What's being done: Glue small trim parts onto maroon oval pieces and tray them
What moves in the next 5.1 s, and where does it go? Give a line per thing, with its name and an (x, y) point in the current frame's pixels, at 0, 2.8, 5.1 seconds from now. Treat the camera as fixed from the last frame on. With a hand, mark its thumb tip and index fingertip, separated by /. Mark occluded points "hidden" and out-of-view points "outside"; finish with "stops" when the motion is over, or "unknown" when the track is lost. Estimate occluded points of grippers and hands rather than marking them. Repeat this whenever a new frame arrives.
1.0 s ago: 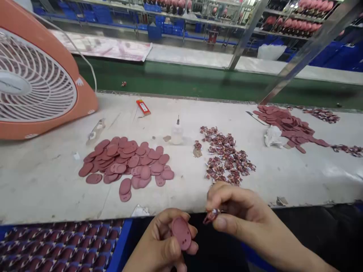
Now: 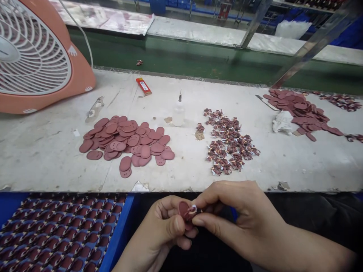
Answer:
small maroon and white trim part: (192, 212) (195, 222) hidden
right hand: (196, 219)/(193, 216) (202, 222)/(200, 222) unknown

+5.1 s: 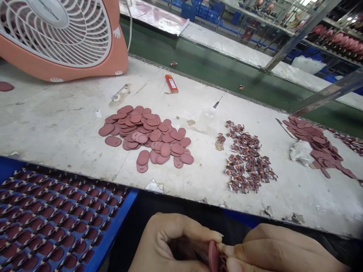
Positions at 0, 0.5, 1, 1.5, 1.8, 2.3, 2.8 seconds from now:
maroon oval piece: hidden hidden (203, 229) (204, 235) (210, 239) (207, 234) (203, 228)
small maroon and white trim part: hidden hidden (219, 252) (208, 232) (218, 241) (212, 236) (209, 232)

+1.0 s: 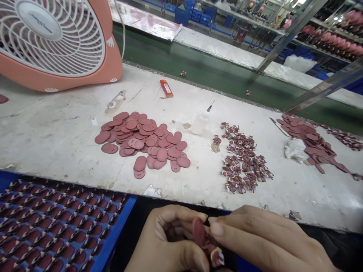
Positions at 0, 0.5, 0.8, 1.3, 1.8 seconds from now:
maroon oval piece: (199, 233) (200, 239) (206, 243) (203, 238) (200, 231)
small maroon and white trim part: (214, 255) (204, 236) (213, 243) (208, 239) (206, 235)
left hand: (223, 265)/(203, 221) (192, 234)/(207, 227) (203, 242)/(209, 228) (201, 241)/(206, 232) (199, 234)/(207, 228)
right hand: (222, 263)/(216, 226) (246, 234)/(233, 232) (229, 253)/(220, 245) (222, 246)/(217, 249) (218, 240)/(213, 247)

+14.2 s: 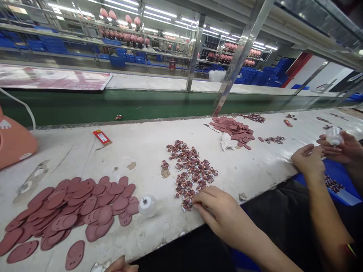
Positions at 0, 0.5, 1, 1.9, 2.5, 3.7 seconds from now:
small maroon and white trim part: (189, 204) (186, 209) (169, 271) outside outside outside
right hand: (199, 202)/(193, 206) (189, 213)/(183, 212) outside outside outside outside

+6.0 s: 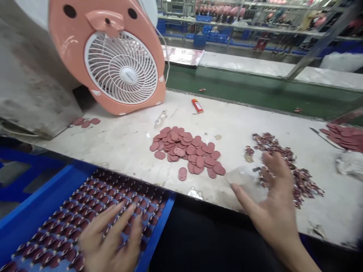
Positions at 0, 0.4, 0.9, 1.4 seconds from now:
small glue bottle with needle tip: (241, 180) (262, 201) (255, 216) (268, 220)
maroon oval piece: (182, 174) (187, 179) (192, 185) (239, 219)
left hand: (133, 222)/(126, 206) (190, 180)/(190, 177) (196, 183)/(194, 184) (256, 221)/(238, 221)
right hand: (237, 181)/(278, 153) (245, 199)/(252, 188) (237, 215)/(242, 205) (250, 237)/(253, 218)

